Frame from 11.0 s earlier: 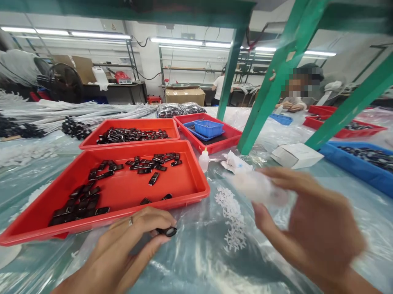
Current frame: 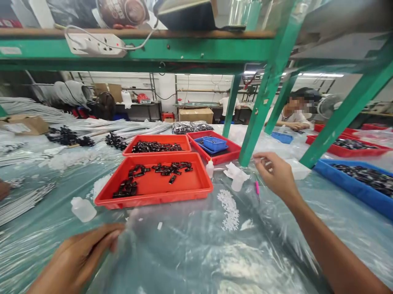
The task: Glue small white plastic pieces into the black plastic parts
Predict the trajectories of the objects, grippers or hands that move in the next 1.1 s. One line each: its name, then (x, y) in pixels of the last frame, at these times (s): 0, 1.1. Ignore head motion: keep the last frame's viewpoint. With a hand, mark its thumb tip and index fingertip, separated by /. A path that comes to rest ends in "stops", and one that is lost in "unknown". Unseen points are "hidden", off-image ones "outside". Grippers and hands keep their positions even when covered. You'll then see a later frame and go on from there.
translucent glue bottle: (238, 183) (229, 203)
right hand: (260, 160)/(256, 157) (233, 211)/(226, 190)

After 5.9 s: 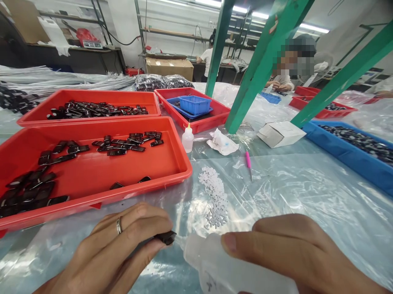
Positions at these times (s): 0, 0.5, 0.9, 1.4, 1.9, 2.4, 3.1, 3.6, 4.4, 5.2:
translucent glue bottle: hidden hidden (247, 145) (228, 156) stops
black plastic part: (165, 238) (163, 237) (154, 219) (79, 157) (89, 167) (143, 206) (126, 218) (90, 220) (129, 220) (149, 240)
small white rectangular plastic piece: hidden hidden hidden (48, 288) (61, 276) hidden hidden hidden (131, 235) hidden
left hand: (159, 240)/(168, 227) (154, 235)/(164, 226) (153, 224)/(156, 213) (86, 159)/(96, 158) (89, 166)/(108, 166) (140, 208)/(155, 208) (140, 217)/(153, 220) (132, 203)/(115, 203) (135, 210)/(141, 214) (159, 234)/(162, 236)

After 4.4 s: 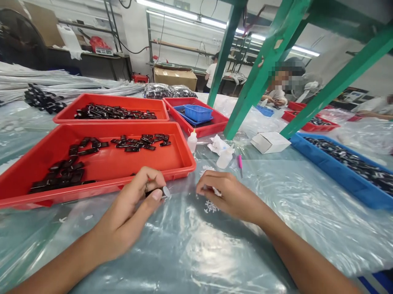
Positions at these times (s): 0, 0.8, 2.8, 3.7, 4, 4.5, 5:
black plastic part: (155, 194) (167, 209) hidden hidden hidden hidden hidden
left hand: (160, 186)/(162, 191) (175, 204)/(175, 209) (167, 192)/(172, 190) (151, 157)/(147, 146) (140, 154)/(139, 145) (165, 194)/(173, 185) (168, 213)/(167, 222)
right hand: (202, 191)/(198, 199) (182, 209)/(184, 209) (358, 161)/(330, 151) (264, 169)/(255, 180) (270, 168)/(264, 177) (232, 164)/(232, 156) (215, 166)/(219, 158)

